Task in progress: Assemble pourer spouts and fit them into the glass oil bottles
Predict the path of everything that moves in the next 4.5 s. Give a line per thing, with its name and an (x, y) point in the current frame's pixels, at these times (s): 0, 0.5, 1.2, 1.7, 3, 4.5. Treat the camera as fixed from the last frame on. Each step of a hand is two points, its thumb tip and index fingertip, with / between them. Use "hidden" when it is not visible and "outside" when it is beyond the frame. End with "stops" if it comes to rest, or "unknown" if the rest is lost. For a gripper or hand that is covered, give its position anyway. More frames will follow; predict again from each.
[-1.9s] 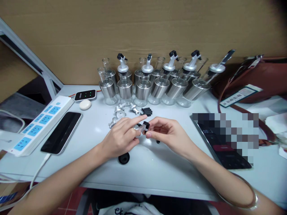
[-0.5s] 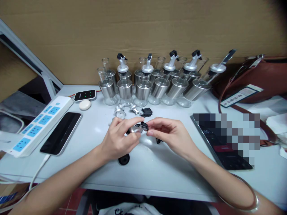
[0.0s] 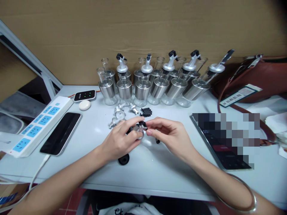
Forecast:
left hand: (140, 135)/(140, 137) (145, 139)/(141, 136) (143, 137)/(148, 122) (144, 140)/(145, 123) (141, 136)/(147, 124) (145, 138)/(146, 134)
right hand: (145, 131)/(144, 126) (145, 131)/(148, 128) (145, 133)/(147, 126) (145, 133)/(147, 130) (146, 135)/(145, 130) (144, 133)/(146, 135)

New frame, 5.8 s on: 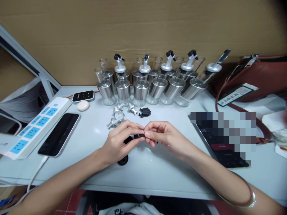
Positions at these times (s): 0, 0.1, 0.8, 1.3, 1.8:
right hand: (143, 134)/(145, 137) (143, 134)/(145, 136) (142, 131)/(145, 133) (143, 133)/(145, 135) (142, 138)/(141, 130)

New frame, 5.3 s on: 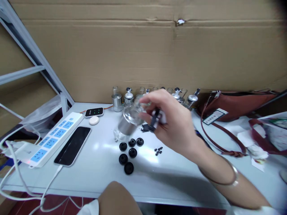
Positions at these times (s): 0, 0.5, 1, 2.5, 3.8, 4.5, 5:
silver pourer spout with black lever: (157, 118) (182, 169) (189, 146) (159, 149) (116, 92) stops
glass oil bottle with steel sleeve: (128, 122) (159, 163) (171, 166) (161, 164) (119, 109) stops
right hand: (151, 112)/(137, 106) (177, 160)/(160, 157) (185, 151)/(184, 139) (165, 154)/(151, 143) (166, 119)/(157, 129) (157, 125)/(151, 133) (155, 127)/(153, 131)

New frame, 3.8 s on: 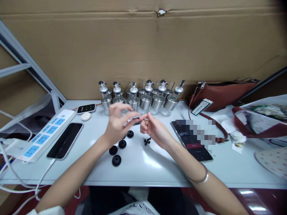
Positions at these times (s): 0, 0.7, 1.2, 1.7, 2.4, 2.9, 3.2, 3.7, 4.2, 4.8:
silver pourer spout body: (125, 120) (125, 120) (125, 120) (125, 120) (125, 120) (126, 121) (124, 123) (130, 124) (135, 127) (133, 128)
left hand: (129, 112)/(129, 106) (150, 132)/(149, 133) (103, 109)/(103, 111) (105, 109)/(102, 118) (118, 116)/(118, 115) (125, 125)/(127, 123) (124, 124)/(126, 122) (134, 127)/(131, 124) (138, 138)/(135, 131) (133, 135)/(132, 132)
right hand: (147, 111)/(141, 120) (141, 117)/(137, 124) (139, 119)/(139, 123) (133, 133)/(130, 131) (132, 138)/(126, 133) (130, 141)/(124, 134) (132, 136)/(127, 132) (138, 124)/(135, 123) (140, 123)/(136, 124) (140, 129)/(138, 126)

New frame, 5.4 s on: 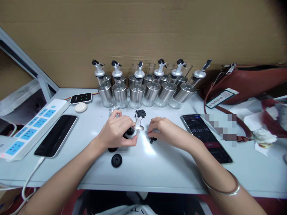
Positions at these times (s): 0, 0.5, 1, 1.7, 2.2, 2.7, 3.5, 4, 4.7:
silver pourer spout body: (139, 125) (138, 125) (139, 126) (139, 126) (140, 126) (139, 127) (141, 128) (142, 130) (141, 128)
small black spout cap: hidden hidden hidden (146, 116) (145, 117) (145, 118) (147, 119) stops
left hand: (135, 132)/(134, 129) (135, 132)/(134, 130) (136, 133)/(134, 130) (135, 133)/(134, 129) (135, 133)/(135, 130) (136, 134)/(135, 131) (136, 135)/(138, 131) (137, 137)/(139, 134) (137, 134)/(138, 130)
right hand: (150, 133)/(148, 137) (148, 131)/(144, 129) (144, 129)/(141, 130) (146, 119)/(146, 115) (146, 119)/(144, 116) (145, 120)/(143, 118) (146, 119)/(145, 123) (147, 122)/(141, 123) (141, 125)/(143, 127)

